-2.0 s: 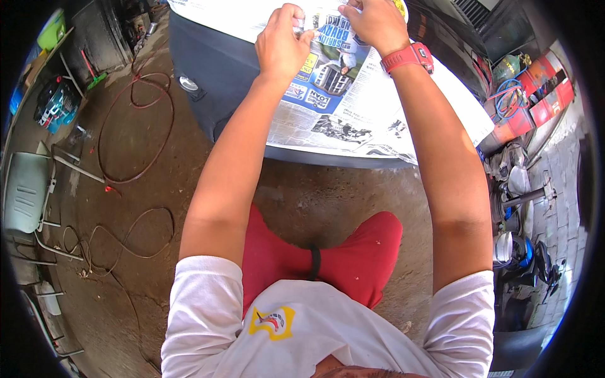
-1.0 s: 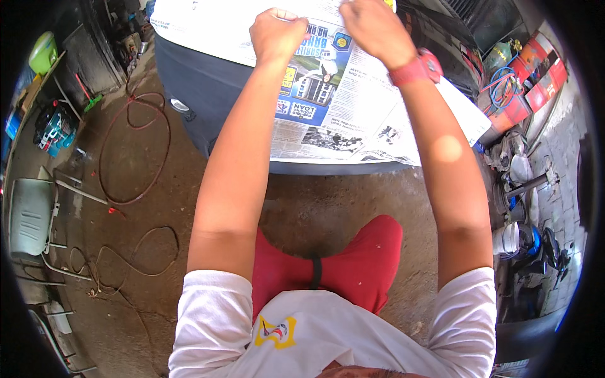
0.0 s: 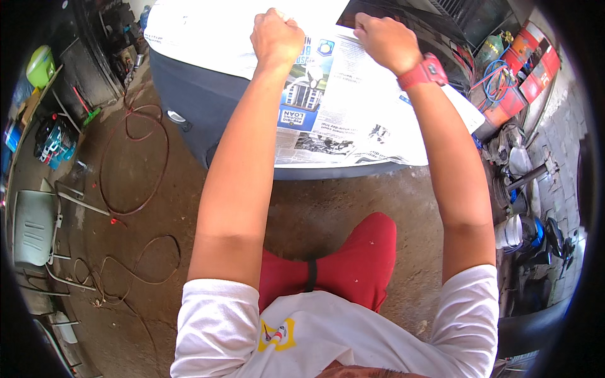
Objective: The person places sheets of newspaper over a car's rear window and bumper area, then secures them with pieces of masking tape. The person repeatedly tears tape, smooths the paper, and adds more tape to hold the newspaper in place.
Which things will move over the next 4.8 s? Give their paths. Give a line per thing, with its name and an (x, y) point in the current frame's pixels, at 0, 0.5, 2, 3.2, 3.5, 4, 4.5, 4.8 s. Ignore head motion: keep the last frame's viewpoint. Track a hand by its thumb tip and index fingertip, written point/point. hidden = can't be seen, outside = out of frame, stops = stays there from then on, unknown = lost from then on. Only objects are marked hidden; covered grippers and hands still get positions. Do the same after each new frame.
masking tape roll with yellow core: hidden hidden (341, 221) (468, 156) (480, 125) hidden hidden hidden
newspaper sheet with blue advert: (352, 104) (346, 108) (366, 112) (366, 112) (375, 112) (360, 109) (361, 103) (359, 101)
strip of masking tape: hidden hidden (344, 199) (483, 146) (481, 119) (452, 71) (446, 67) (443, 65)
left hand: (291, 24)/(284, 23) (291, 23)/(284, 12) (326, 189)/(320, 191) (427, 144)/(425, 113) (406, 101)/(403, 69) (380, 82)/(375, 43) (414, 89)/(402, 64) (389, 68)/(385, 60)
right hand: (358, 32)/(361, 28) (349, 29)/(345, 26) (335, 210)/(329, 203) (463, 142)/(461, 143) (473, 117)/(473, 120) (443, 70)/(448, 70) (438, 67)/(443, 65) (437, 67)/(447, 65)

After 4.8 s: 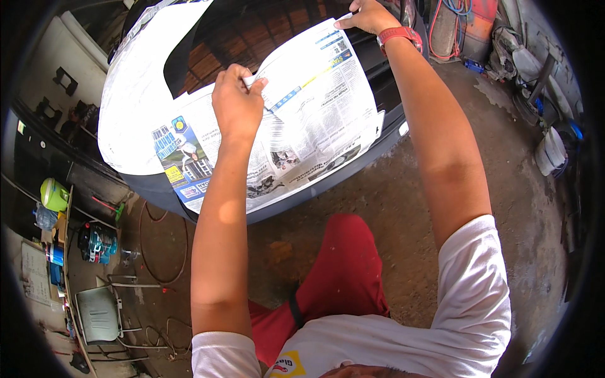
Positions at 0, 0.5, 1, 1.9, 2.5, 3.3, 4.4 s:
masking tape roll with yellow core: hidden (385, 18) (301, 104) (301, 141) (301, 135) (302, 196) (307, 233)
left hand: (262, 81)/(249, 79) (246, 74)/(231, 71) (279, 99)/(274, 94) (283, 137)/(279, 136) (290, 132)/(283, 130) (237, 65)/(230, 70) (292, 173)/(285, 167)
right hand: (342, 23)/(354, 12) (347, 11)/(359, 5) (294, 123)/(300, 74) (292, 158)/(294, 116) (291, 155)/(293, 113) (291, 210)/(291, 208) (302, 235)/(301, 214)

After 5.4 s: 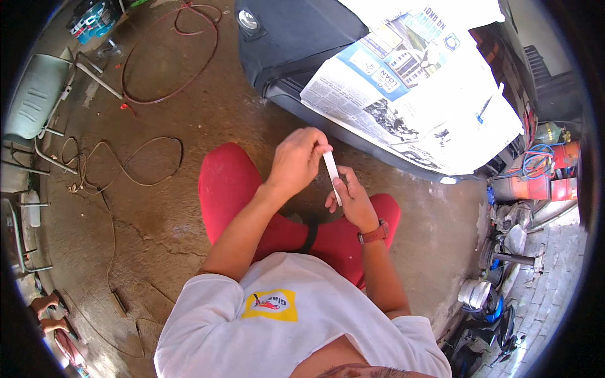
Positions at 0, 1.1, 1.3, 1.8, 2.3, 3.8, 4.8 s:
masking tape roll with yellow core: (339, 192) (371, 121) (378, 93) (380, 83) (416, 84) (393, 30) (398, 26)
newspaper sheet with blue advert: (421, 94) (421, 94) (421, 94) (421, 94) (429, 89) (411, 81) (411, 81)
strip of masking tape: (330, 164) (350, 90) (338, 67) (340, 59) (390, 69) (339, 45) (344, 46)
left hand: (327, 144)/(320, 143) (346, 99)/(335, 77) (339, 90)/(333, 68) (332, 90)/(335, 66) (366, 71)/(361, 43) (335, 54)/(343, 53) (353, 54)/(345, 59)
right hand: (335, 179)/(331, 173) (385, 106)/(370, 101) (387, 80)/(377, 73) (356, 76)/(358, 65) (405, 83)/(412, 76) (378, 49)/(378, 40) (368, 43)/(375, 43)

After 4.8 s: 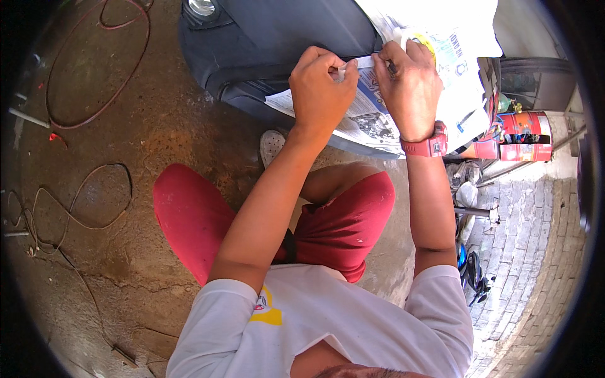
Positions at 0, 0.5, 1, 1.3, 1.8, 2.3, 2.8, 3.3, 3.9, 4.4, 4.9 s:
masking tape roll with yellow core: (420, 47) (420, 46) (420, 47) (421, 46) (454, 63) (386, 136) (321, 172) (381, 147) (390, 128) (466, 75) (428, 8)
strip of masking tape: hidden hidden hidden hidden hidden hidden (302, 129) (326, 91) (358, 125) (388, 86) (381, 57)
left hand: (354, 64)/(343, 67) (354, 62)/(342, 65) (342, 64)/(320, 71) (324, 71)/(313, 65) (383, 109)/(386, 85) (371, 126)/(372, 109) (291, 102)/(289, 102) (308, 103)/(315, 97) (373, 117)/(371, 105) (372, 101)/(365, 100) (379, 85)/(377, 68)
right hand: (378, 56)/(387, 59) (380, 56)/(388, 56) (377, 53)/(388, 57) (379, 57)/(386, 55) (419, 66)/(418, 45) (371, 144)/(406, 101) (313, 152)/(307, 134) (364, 153)/(378, 128) (384, 137)/(386, 135) (413, 74)/(420, 72) (387, 33)/(391, 30)

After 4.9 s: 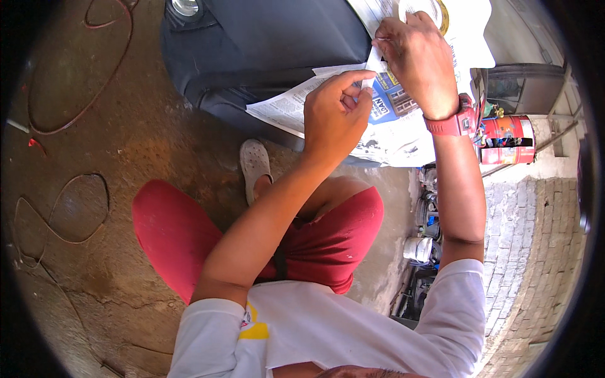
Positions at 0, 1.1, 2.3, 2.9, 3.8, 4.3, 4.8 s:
masking tape roll with yellow core: (428, 16) (426, 12) (428, 7) (417, 153) (381, 178) stops
strip of masking tape: (373, 64) (372, 56) (383, 50) stops
left hand: (370, 94)/(369, 76) (378, 91)/(363, 60) (399, 65)/(386, 56) (398, 61)/(392, 41) (393, 61)/(382, 43) (379, 50)/(382, 42) (376, 47)/(382, 46)
right hand: (382, 40)/(386, 37) (384, 35)/(387, 29) (392, 32)/(397, 35) (373, 176)/(376, 159) (339, 198)/(344, 192) stops

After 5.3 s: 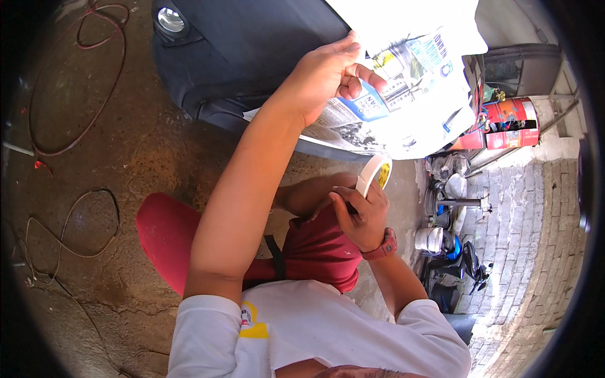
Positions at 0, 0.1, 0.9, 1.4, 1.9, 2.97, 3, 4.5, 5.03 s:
masking tape roll with yellow core: (374, 176) (374, 175) (361, 166) (361, 170) (372, 173) (368, 174) (367, 173) (439, 89) (428, 89)
strip of masking tape: hidden hidden hidden (359, 149) (358, 65) (356, 68) (355, 69) (357, 51) (357, 51)
left hand: (359, 44)/(363, 39) (354, 45)/(357, 39) (342, 157)/(351, 139) (357, 132)/(350, 128) (360, 57)/(368, 41) (346, 49)/outside (342, 49)/outside (335, 95)/(341, 83) (337, 75)/(340, 78)
right hand: (333, 197)/(338, 191) (333, 197)/(339, 191) (349, 183)/(365, 152) (356, 165)/(354, 157) (361, 187)/(364, 182) (356, 186)/(358, 180) (355, 186)/(358, 179) (370, 73)/(380, 70) (367, 59)/(374, 65)

